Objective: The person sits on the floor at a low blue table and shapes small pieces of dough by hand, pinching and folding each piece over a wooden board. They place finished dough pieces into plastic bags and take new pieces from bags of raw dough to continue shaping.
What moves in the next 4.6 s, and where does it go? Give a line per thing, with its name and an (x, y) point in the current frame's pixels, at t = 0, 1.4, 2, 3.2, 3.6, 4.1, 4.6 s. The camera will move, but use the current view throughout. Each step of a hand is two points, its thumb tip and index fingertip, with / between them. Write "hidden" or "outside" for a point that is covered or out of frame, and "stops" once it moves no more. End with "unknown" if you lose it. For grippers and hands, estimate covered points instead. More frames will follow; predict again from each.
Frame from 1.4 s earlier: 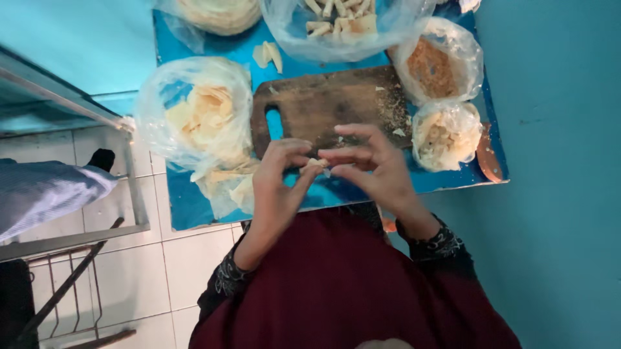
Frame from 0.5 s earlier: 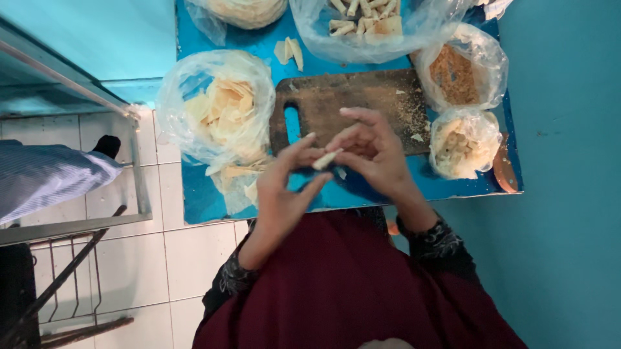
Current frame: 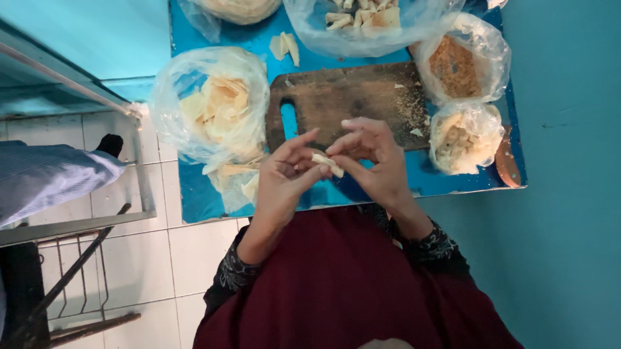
small rolled pastry wrapper: (328, 165) (405, 125) (408, 128) (416, 112) (414, 98) hidden hidden
left hand: (322, 169)/(316, 136) (388, 141)/(398, 124) (389, 152)/(399, 127) (403, 105)/(401, 89) (382, 121)/(385, 104) (322, 152)/(315, 141) (311, 164)/(302, 154)
right hand: (337, 157)/(348, 118) (559, 122)/(534, 111) (428, 132)/(410, 116) (421, 111)/(423, 96) (428, 104)/(433, 95) outside outside

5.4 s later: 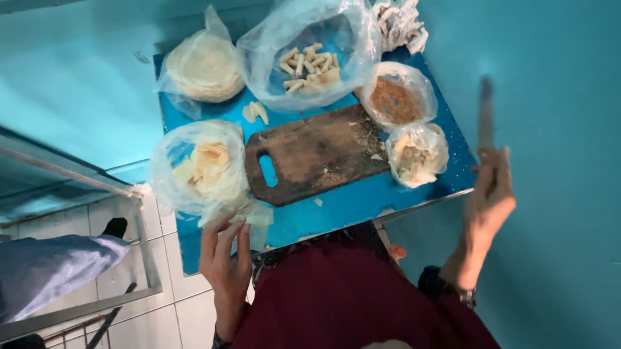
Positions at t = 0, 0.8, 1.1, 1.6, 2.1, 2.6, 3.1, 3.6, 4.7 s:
knife with brown handle: (486, 131) (319, 186) (400, 146) (421, 149) (439, 152) stops
triangular pastry wrapper: (328, 78) (328, 78) (328, 78) (328, 78) (328, 78) (328, 78) (328, 78) (299, 84) (303, 72)
left hand: (247, 226)/(240, 220) (253, 226)/(247, 220) (239, 216)/(233, 212) (231, 189)/(223, 184) (217, 196)/(206, 190) (256, 142)/(254, 112) (284, 127)/(281, 118) (283, 134)/(277, 119) (273, 54)/(277, 50)
right hand: (487, 164)/(502, 144) (353, 220)/(349, 194) (431, 189)/(430, 173) (453, 130)/(455, 99) (452, 102)/(454, 89) (314, 130)/(285, 111) (313, 85)/(306, 67) (284, 91)/(280, 68) (283, 65)/(279, 42)

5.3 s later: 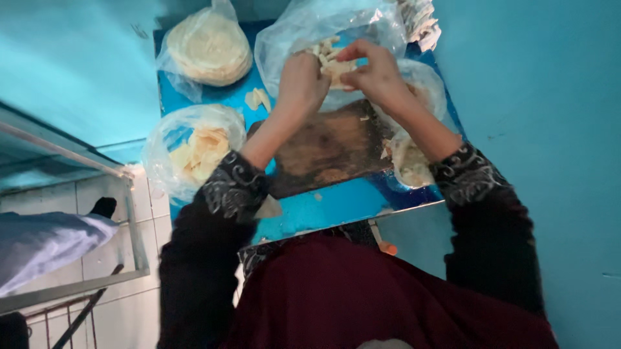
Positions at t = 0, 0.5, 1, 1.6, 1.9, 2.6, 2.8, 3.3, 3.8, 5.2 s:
triangular pastry wrapper: (338, 73) (323, 157) (294, 163) (294, 163) (294, 163) (294, 163) (294, 163) (287, 168) (283, 167) (253, 165)
left hand: (328, 69)/(320, 68) (304, 158)/(297, 159) (277, 162)/(276, 154) (267, 165)/(259, 160) (256, 173)/(249, 171) (241, 174)/(236, 173) (240, 179)/(234, 177) (241, 181)/(246, 172) (246, 171)/(246, 163) (227, 177)/(225, 170)
right hand: (339, 77)/(336, 57) (331, 151)/(323, 138) (365, 163)/(342, 148) (402, 159)/(391, 155) (354, 147)/(328, 144) (272, 163)/(248, 144) (294, 147)/(275, 136) (280, 166)/(275, 138) (277, 164)/(278, 139) (337, 107)/(351, 83)

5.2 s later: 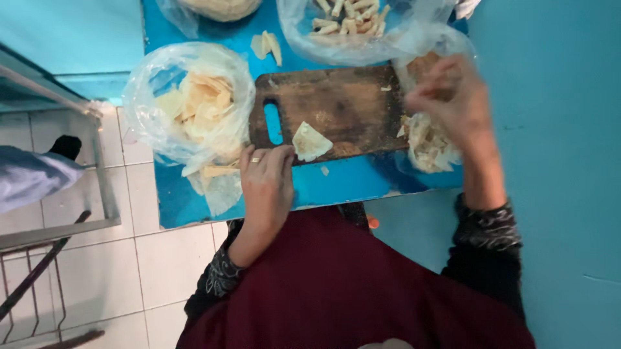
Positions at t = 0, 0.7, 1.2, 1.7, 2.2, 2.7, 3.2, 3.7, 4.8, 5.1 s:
triangular pastry wrapper: (310, 142) (310, 142) (309, 143) (303, 142) (303, 148) (304, 150) (307, 155) (303, 150) stops
left hand: (290, 156)/(291, 149) (288, 157)/(287, 152) (296, 153)/(294, 145) (294, 168)/(293, 150) (301, 172)/(295, 158) (295, 160)/(292, 156) (289, 168)/(295, 157) (295, 160)/(296, 151) stops
right hand: (409, 98)/(432, 75) (329, 140)/(339, 123) (324, 147)/(335, 126) (314, 152)/(314, 142) (313, 160)/(313, 152) (313, 161)/(308, 156) (311, 164)/(311, 159) (308, 158)/(310, 151) (308, 160)/(313, 151) (304, 156)/(307, 146)

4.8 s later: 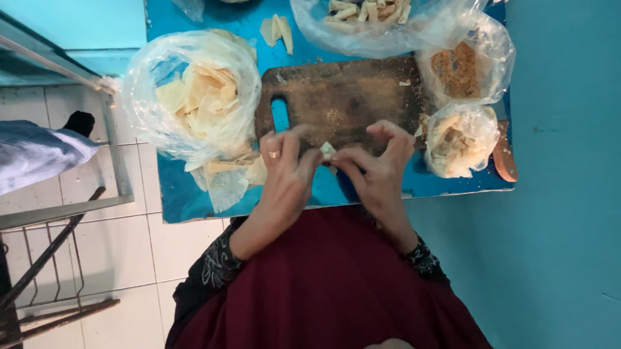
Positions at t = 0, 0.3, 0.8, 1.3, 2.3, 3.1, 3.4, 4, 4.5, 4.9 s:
pale triangular pastry wrapper: (256, 173) (256, 173) (256, 173) (256, 173) (256, 173) (250, 177) (350, 130) (338, 161) (336, 169) (322, 137)
left hand: (319, 160)/(319, 152) (318, 161)/(319, 151) (317, 147)/(310, 137) (311, 161)/(307, 154) (186, 197)/(177, 185) (186, 194)/(187, 184) (191, 193)/(192, 180) (312, 183)/(292, 135) (337, 169)/(334, 156) (322, 158)/(320, 146)
right hand: (335, 161)/(340, 152) (330, 157)/(335, 146) (335, 141)/(336, 128) (327, 157)/(325, 147) (399, 60)/(417, 26) (260, 178)/(237, 155) (352, 126)/(359, 94) (343, 159)/(344, 118) (343, 163)/(348, 100) (336, 152)/(366, 81)

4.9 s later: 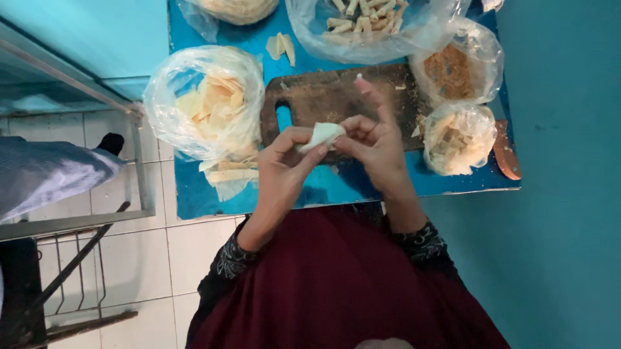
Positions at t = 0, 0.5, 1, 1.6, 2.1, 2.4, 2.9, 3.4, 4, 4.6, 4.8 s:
left hand: (321, 151)/(319, 140) (309, 149)/(308, 137) (311, 159)/(303, 147) (299, 158)/(299, 145) (302, 155)/(297, 143) (300, 152)/(295, 142) (296, 149)/(289, 138) (293, 149)/(283, 140) (287, 147)/(280, 137) (287, 149)/(280, 142) (284, 148)/(279, 143)
right hand: (334, 145)/(359, 81) (330, 137)/(340, 83) (347, 131)/(331, 107) (318, 127)/(314, 113) (326, 144)/(310, 123) (444, 136)/(424, 121) (447, 136)/(427, 127) (327, 137)/(306, 116) (452, 69)/(449, 51) (447, 80)/(447, 52) (410, 95)/(424, 75)

